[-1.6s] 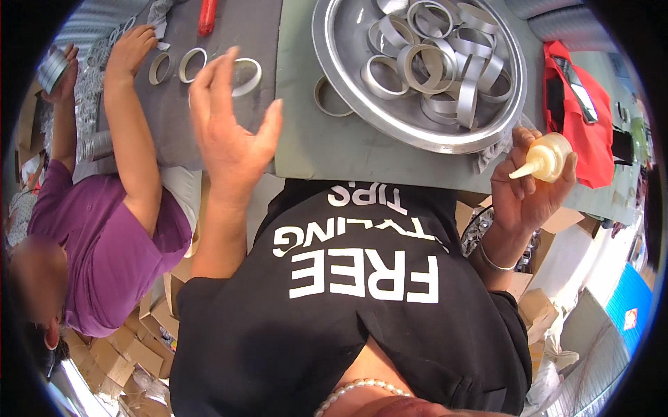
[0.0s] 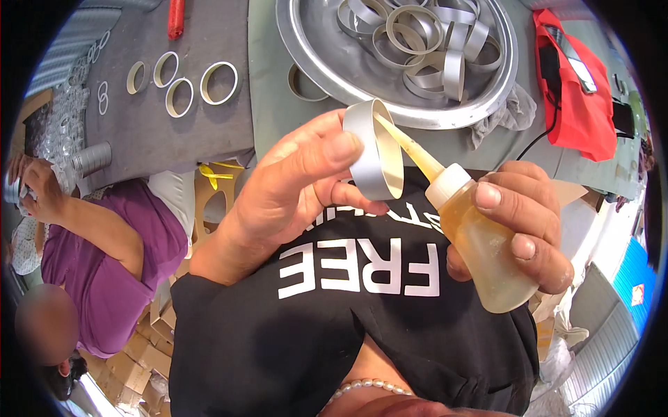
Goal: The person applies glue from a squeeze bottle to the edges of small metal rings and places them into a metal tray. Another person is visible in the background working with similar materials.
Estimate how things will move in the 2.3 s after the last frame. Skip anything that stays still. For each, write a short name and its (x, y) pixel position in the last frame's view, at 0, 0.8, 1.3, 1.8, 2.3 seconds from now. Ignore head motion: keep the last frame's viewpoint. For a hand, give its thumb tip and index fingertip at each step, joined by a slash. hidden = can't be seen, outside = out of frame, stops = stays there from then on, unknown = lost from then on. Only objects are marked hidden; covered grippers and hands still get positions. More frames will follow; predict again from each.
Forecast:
glue squeeze bottle: (478, 238) (525, 192) (542, 130) (552, 142) (545, 135)
silver metal ring: (374, 149) (406, 184) (300, 137) (268, 30) (268, 30)
left hand: (341, 134)/(388, 121) (376, 194)/(411, 181) (304, 166)/(296, 106) (330, 93)/(276, 31) (313, 109)/(288, 56)
right hand: (439, 262)/(534, 249) (544, 221)/(553, 136) (576, 132)/(541, 95) (590, 151)/(554, 104) (583, 145)/(544, 96)

